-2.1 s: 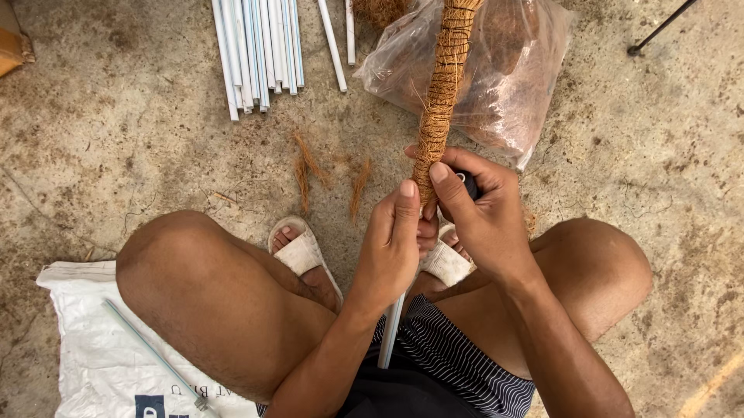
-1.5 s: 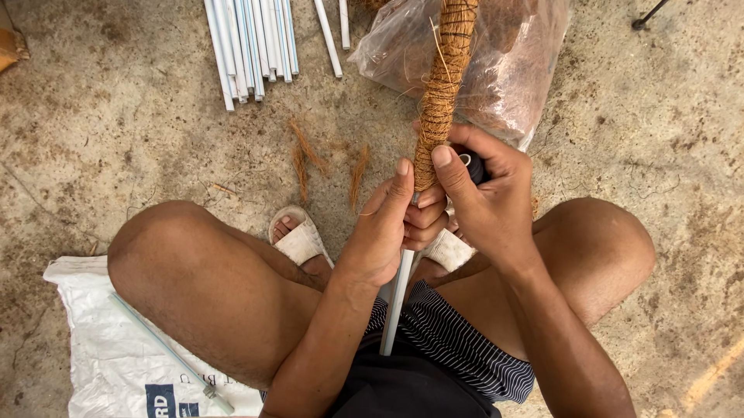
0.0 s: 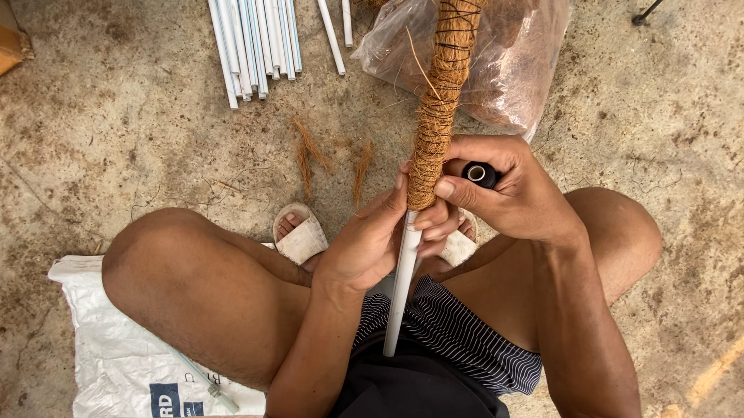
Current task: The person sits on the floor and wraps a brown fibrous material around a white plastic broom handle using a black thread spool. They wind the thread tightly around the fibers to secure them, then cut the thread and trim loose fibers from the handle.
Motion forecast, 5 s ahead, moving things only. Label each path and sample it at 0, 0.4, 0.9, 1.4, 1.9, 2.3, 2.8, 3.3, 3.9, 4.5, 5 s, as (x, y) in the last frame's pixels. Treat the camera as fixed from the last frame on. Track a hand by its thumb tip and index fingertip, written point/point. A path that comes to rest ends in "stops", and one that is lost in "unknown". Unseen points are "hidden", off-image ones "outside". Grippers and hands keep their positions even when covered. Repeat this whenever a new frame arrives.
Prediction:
white pipe wrapped in brown coir fiber: (427, 167) (422, 163) (425, 162) (414, 167) (408, 165) (410, 162) (427, 165) (430, 178) (428, 161) (411, 158) (417, 162)
black thread spool: (479, 175) (475, 171) (478, 170) (467, 173) (462, 170) (463, 170) (494, 171) (480, 184) (474, 176) (462, 172) (483, 171)
left hand: (395, 178)/(442, 198) (397, 171)/(421, 167) (402, 173)/(428, 184) (401, 198)/(402, 138) (424, 209)/(394, 144) (407, 190)/(430, 191) (409, 186)/(435, 217) (399, 194)/(417, 235) (417, 191)/(428, 229) (397, 173)/(423, 205) (393, 169)/(421, 209)
right hand: (436, 187)/(422, 167) (432, 183)/(419, 162) (436, 183)/(420, 166) (426, 184)/(407, 169) (420, 183)/(406, 173) (420, 174)/(405, 160) (458, 166)/(461, 103) (435, 200)/(416, 170) (433, 181)/(413, 157) (427, 160)/(413, 133) (457, 137)/(444, 97)

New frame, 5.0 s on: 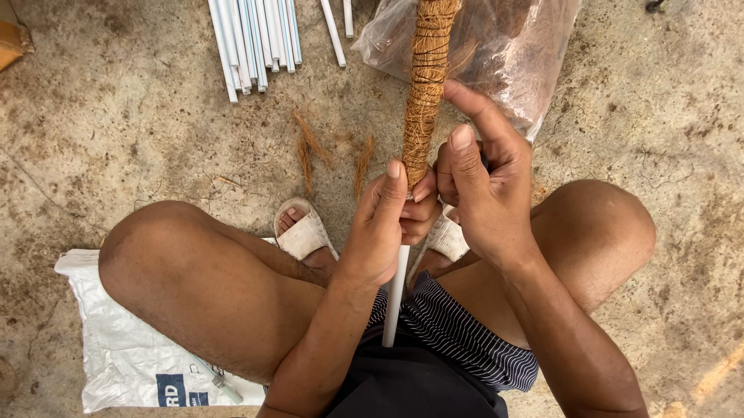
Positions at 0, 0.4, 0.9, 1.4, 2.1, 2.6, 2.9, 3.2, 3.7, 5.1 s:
white pipe wrapped in brown coir fiber: (415, 154) (415, 148) (412, 142) (409, 143) (413, 140) (416, 136) (417, 138) (418, 147) (411, 149) (421, 156)
black thread spool: (484, 164) (481, 159) (471, 158) (469, 160) (471, 159) (474, 155) (475, 155) (473, 152) (459, 159) (471, 161)
left hand: (391, 162)/(420, 203) (394, 157)/(420, 199) (391, 152)/(421, 178) (385, 146)/(422, 177) (419, 169)/(437, 166) (412, 165)/(438, 161) (402, 154)/(425, 188) (393, 160)/(420, 199) (381, 163)/(407, 204) (398, 175)/(419, 216)
right hand: (456, 129)/(444, 86) (446, 130)/(444, 87) (444, 128)/(441, 89) (436, 128)/(438, 84) (436, 124)/(442, 84) (438, 124)/(439, 83) (442, 122)/(446, 83) (444, 122)/(450, 83) (416, 156)/(415, 127) (436, 155)/(416, 113)

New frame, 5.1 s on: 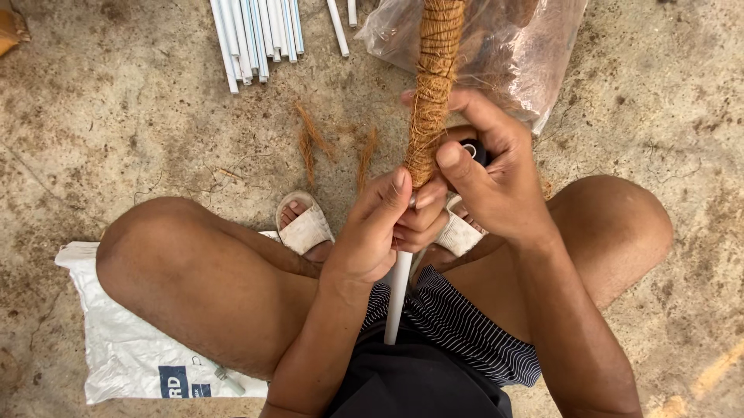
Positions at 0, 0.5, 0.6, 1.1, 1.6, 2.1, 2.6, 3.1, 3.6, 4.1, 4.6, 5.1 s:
white pipe wrapped in brown coir fiber: (422, 149) (431, 149) (437, 143) (428, 139) (416, 139) (428, 137) (427, 148) (431, 144) (429, 142) (418, 133) (424, 143) (426, 151)
black thread spool: (473, 153) (477, 154) (483, 151) (471, 146) (462, 142) (478, 153) (479, 155) (481, 150) (479, 146) (467, 139) (487, 151) (481, 161)
left hand: (398, 168)/(420, 210) (406, 166)/(437, 196) (413, 173)/(446, 170) (414, 161)/(415, 132) (443, 169)/(427, 137) (422, 156)/(447, 156) (403, 157)/(430, 195) (407, 161)/(448, 150) (412, 157)/(443, 176) (385, 139)/(426, 136) (404, 147)/(435, 182) (396, 152)/(440, 161)
right hand: (437, 147)/(417, 105) (428, 159)/(430, 142) (432, 154)/(434, 134) (425, 146)/(421, 120) (416, 140)/(412, 117) (439, 133)/(433, 108) (435, 154)/(426, 134) (432, 153)/(426, 126) (429, 148)/(421, 126) (424, 137)/(411, 123) (445, 137)/(440, 95) (428, 168)/(418, 107)

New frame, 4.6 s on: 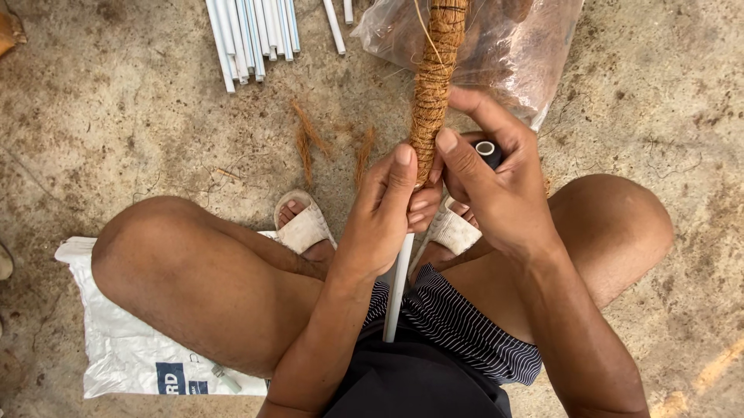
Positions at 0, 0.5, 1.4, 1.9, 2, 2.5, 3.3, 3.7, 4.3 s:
white pipe wrapped in brown coir fiber: (423, 144) (425, 152) (437, 152) (430, 151) (433, 150) (428, 148) (432, 146) (431, 142) (421, 135)
black thread spool: (487, 152) (480, 163) (484, 159) (478, 152) (479, 154) (475, 150) (486, 152) (479, 147) (469, 142)
left hand: (403, 148)/(434, 182) (395, 153)/(439, 162) (410, 154)/(447, 176) (400, 156)/(407, 151) (401, 160)/(407, 152) (442, 173)/(429, 165) (412, 167)/(442, 189) (406, 160)/(436, 188) (412, 151)/(427, 129)
right hand: (444, 138)/(440, 95) (427, 169)/(417, 108) (434, 175)/(427, 145) (431, 169)/(428, 143) (428, 170)/(432, 152) (424, 154)/(413, 131) (433, 156)/(419, 119) (428, 160)/(425, 156) (420, 153)/(409, 144)

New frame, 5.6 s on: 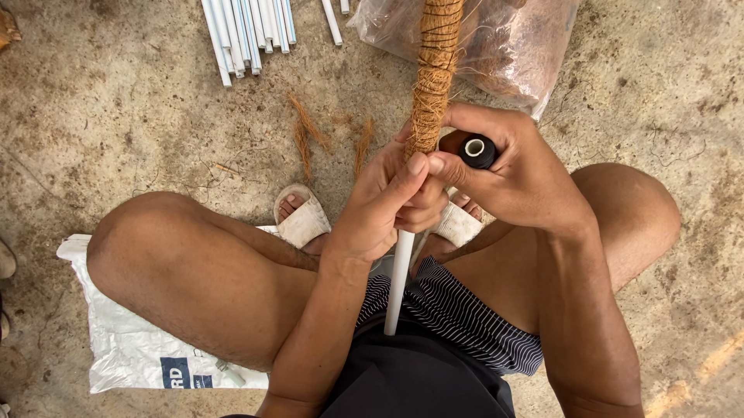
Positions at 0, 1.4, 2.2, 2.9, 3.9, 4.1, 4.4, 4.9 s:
white pipe wrapped in brown coir fiber: (424, 134) (411, 127) (413, 124) (427, 128) (425, 128) (433, 125) (433, 127) (439, 125)
black thread spool: (478, 151) (465, 142) (475, 141) (475, 131) (465, 133) (477, 128) (482, 130) (483, 130)
left hand: (410, 167)/(437, 135) (414, 150)/(421, 150) (401, 140)/(432, 150) (400, 143)/(435, 137) (403, 144)/(412, 136) (428, 147)/(423, 139) (416, 149)/(419, 153) (416, 145)/(428, 155)
right hand: (425, 169)/(412, 139) (415, 150)/(397, 137) (441, 117)/(424, 94) (422, 136)/(418, 96) (416, 136)/(420, 131) (423, 115)/(415, 103) (436, 120)/(434, 73) (434, 125)/(422, 94)

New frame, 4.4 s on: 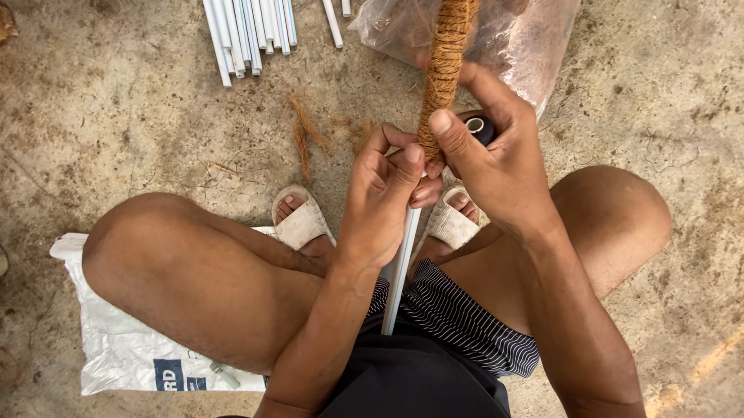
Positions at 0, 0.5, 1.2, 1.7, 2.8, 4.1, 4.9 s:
white pipe wrapped in brown coir fiber: (430, 128) (436, 126) (427, 131) (410, 136) (427, 130) (423, 129) (451, 128)
black thread spool: (479, 130) (480, 130) (476, 136) (461, 141) (481, 132) (467, 135) (519, 116)
left hand: (413, 150)/(416, 153) (413, 146)/(426, 156) (430, 157)/(426, 146) (391, 146)/(423, 149) (403, 145)/(433, 184) (429, 159)/(424, 154) (454, 159)/(440, 154)
right hand: (433, 121)/(431, 73) (431, 126)/(419, 94) (431, 139)/(415, 137) (411, 144)/(401, 138) (429, 139)/(411, 110) (411, 141)/(409, 128) (463, 105)/(504, 28)

